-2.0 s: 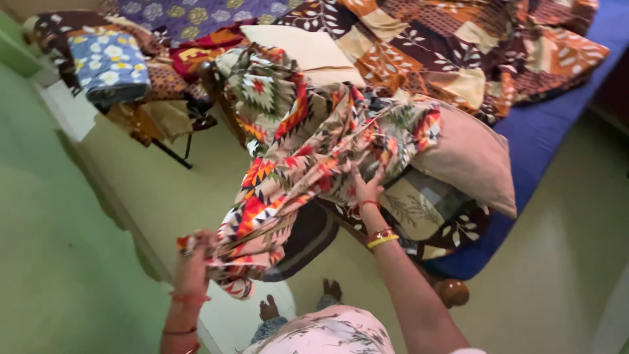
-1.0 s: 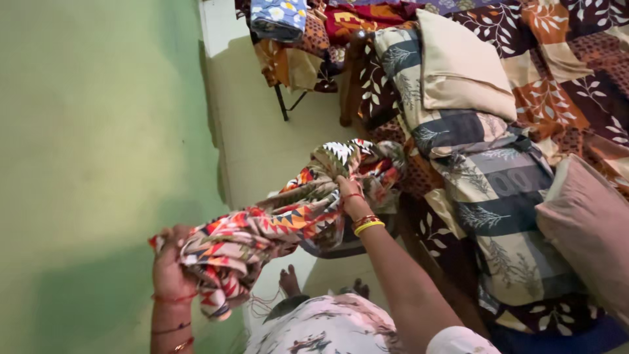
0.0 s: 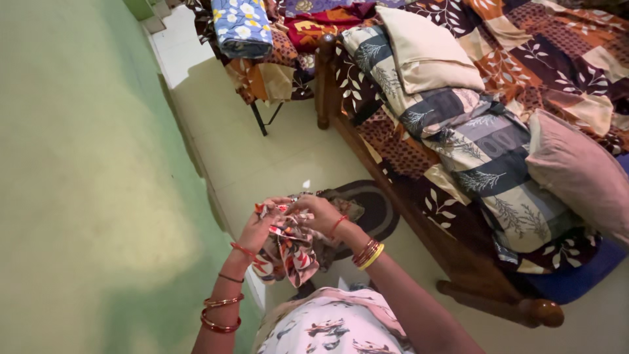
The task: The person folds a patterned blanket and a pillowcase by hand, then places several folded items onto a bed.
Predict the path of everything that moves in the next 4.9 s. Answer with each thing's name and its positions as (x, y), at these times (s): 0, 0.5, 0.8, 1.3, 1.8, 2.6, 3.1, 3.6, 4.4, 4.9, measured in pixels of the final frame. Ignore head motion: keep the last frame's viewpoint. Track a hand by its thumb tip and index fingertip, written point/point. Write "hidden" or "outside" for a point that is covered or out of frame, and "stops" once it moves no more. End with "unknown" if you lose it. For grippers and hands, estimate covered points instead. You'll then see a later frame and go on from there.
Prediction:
brown geometric-patterned blanket: (298, 241) (305, 237) (318, 230) (298, 215) (323, 209) (365, 212) (364, 223) (312, 214) (339, 215) (346, 214)
left hand: (272, 207)/(285, 206) (274, 211)/(276, 211) (282, 196)/(281, 197) (181, 176)/(181, 183) (229, 175)/(228, 175) (333, 175)/(325, 174) (334, 198)/(336, 185) (229, 167)/(222, 165) (322, 182)/(317, 146) (325, 171)/(321, 156)
right hand: (294, 221)/(288, 212) (322, 202)/(318, 196) (327, 197)/(325, 186) (374, 211)/(375, 201) (381, 159)/(377, 158) (369, 170)/(358, 168) (370, 197)/(347, 179) (373, 192)/(379, 189) (341, 173)/(332, 160) (360, 179)/(354, 166)

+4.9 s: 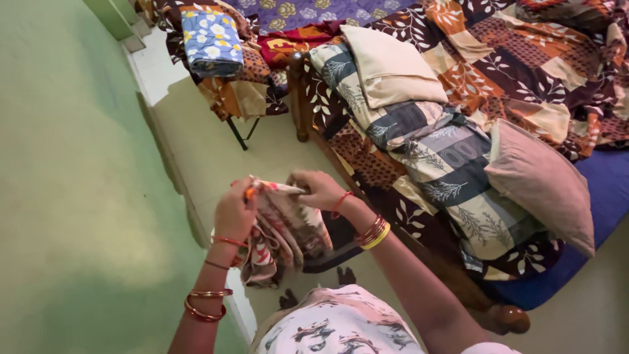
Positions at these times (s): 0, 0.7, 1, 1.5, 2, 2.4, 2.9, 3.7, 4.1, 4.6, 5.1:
brown geometric-patterned blanket: (280, 234) (282, 204) (316, 195) (326, 196) (316, 212) (306, 205) (295, 221) (265, 256) (252, 269) (258, 272) (280, 253)
left hand: (258, 192)/(256, 178) (195, 157)/(192, 151) (254, 162)/(255, 151) (246, 163)/(202, 145) (243, 198)/(229, 190) (293, 199)/(284, 185) (275, 232)/(272, 220) (220, 258)/(224, 266) (238, 279)/(242, 269) (237, 283)/(243, 276) (267, 277)/(263, 267)
right hand: (296, 199)/(291, 187) (381, 148)/(378, 141) (406, 144)/(403, 133) (414, 165)/(412, 161) (377, 173)/(373, 178) (327, 196)/(325, 191) (315, 214)/(311, 204) (301, 229)/(298, 227) (261, 283)/(266, 280) (266, 315)/(251, 309) (285, 298)/(275, 296)

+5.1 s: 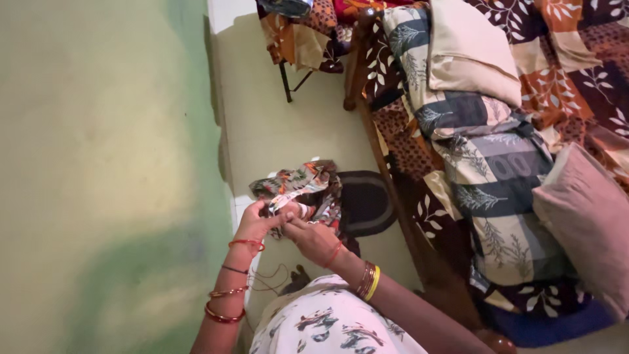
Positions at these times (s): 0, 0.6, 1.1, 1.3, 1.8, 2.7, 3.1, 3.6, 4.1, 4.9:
brown geometric-patterned blanket: (303, 194) (305, 182) (296, 180) (293, 184) (283, 190) (270, 209) (300, 179) (303, 185) (297, 195) (284, 209)
left hand: (285, 211)/(283, 203) (276, 218)/(274, 217) (271, 222)/(276, 216) (269, 220)/(268, 218) (240, 231)/(238, 221) (123, 267)/(144, 263) (283, 222)/(266, 192) (275, 209)/(276, 202) (269, 221)/(272, 205) (232, 248)/(235, 231)
right hand: (297, 236)/(288, 231) (326, 213)/(319, 215) (294, 196)/(283, 185) (293, 196)/(286, 193) (303, 175)/(295, 172) (287, 188)/(284, 182) (279, 211)/(273, 206) (300, 198)/(290, 188) (299, 192)/(293, 187) (290, 207)/(288, 202)

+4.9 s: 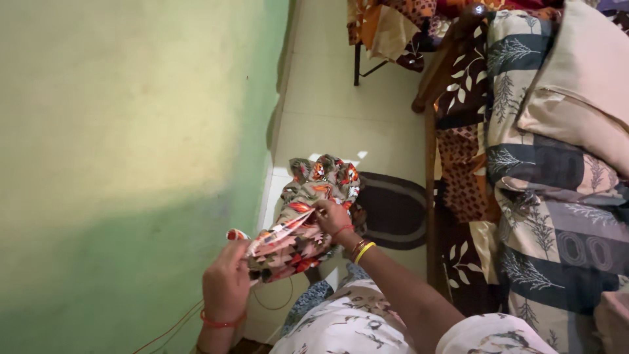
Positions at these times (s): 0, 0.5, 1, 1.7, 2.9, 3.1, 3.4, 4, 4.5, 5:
brown geometric-patterned blanket: (307, 221) (318, 207) (324, 215) (297, 215) (284, 81) (287, 84) (296, 94) (291, 135) (325, 160) (361, 148)
left hand: (241, 260)/(247, 243) (283, 234)/(266, 212) (291, 223)/(286, 219) (226, 210)/(225, 203) outside outside outside (183, 56)/(188, 57) (273, 114)/(276, 111) (306, 90)/(300, 90)
right hand: (315, 213)/(314, 206) (274, 216)/(276, 211) (313, 209)/(313, 188) (378, 174)/(379, 172) outside outside outside (550, 43)/outside (520, 74)/(515, 66) (502, 88)/(500, 78)

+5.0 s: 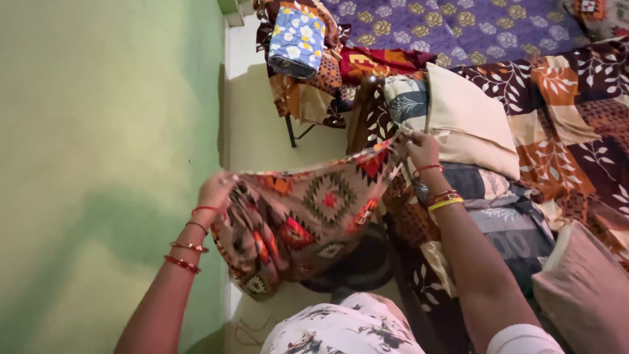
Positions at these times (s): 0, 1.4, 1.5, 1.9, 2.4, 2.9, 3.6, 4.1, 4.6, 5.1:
brown geometric-patterned blanket: (300, 218) (309, 221) (310, 220) (307, 226) (305, 227) (294, 231) (285, 233) (277, 244) (274, 240) (275, 246)
left hand: (237, 177)/(232, 177) (308, 192)/(305, 188) (311, 195)/(309, 190) (302, 209)/(296, 202) (295, 211)/(292, 214) (276, 221)/(276, 218) (268, 267)/(263, 257) (270, 278)/(265, 272) (227, 273)/(225, 265) (213, 283)/(213, 274)
right hand: (406, 145)/(402, 138) (326, 194)/(325, 179) (319, 199)/(313, 183) (320, 198)/(317, 194) (318, 197)/(314, 193) (303, 208)/(306, 209) (282, 273)/(276, 251) (302, 242)/(298, 237) (303, 269)/(297, 258) (298, 267)/(306, 263)

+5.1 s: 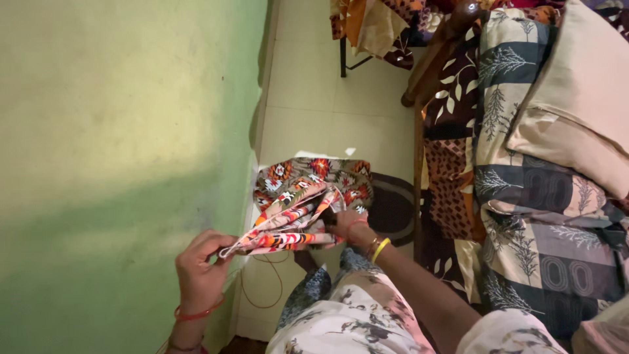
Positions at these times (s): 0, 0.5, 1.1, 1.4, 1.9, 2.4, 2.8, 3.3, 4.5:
brown geometric-patterned blanket: (307, 206) (290, 211) (279, 216) (273, 217) (266, 198) (261, 153) (266, 94) (292, 41) (264, 111)
left hand: (232, 248)/(233, 240) (193, 265)/(186, 260) (171, 296)/(168, 292) (141, 294)/(136, 287) (91, 239)/(85, 233) (27, 106)/(20, 110) outside outside outside
right hand: (325, 226)/(334, 222) (340, 207)/(350, 205) (320, 189)/(323, 179) (344, 184)/(345, 173) (388, 96)/(381, 106) outside outside unknown

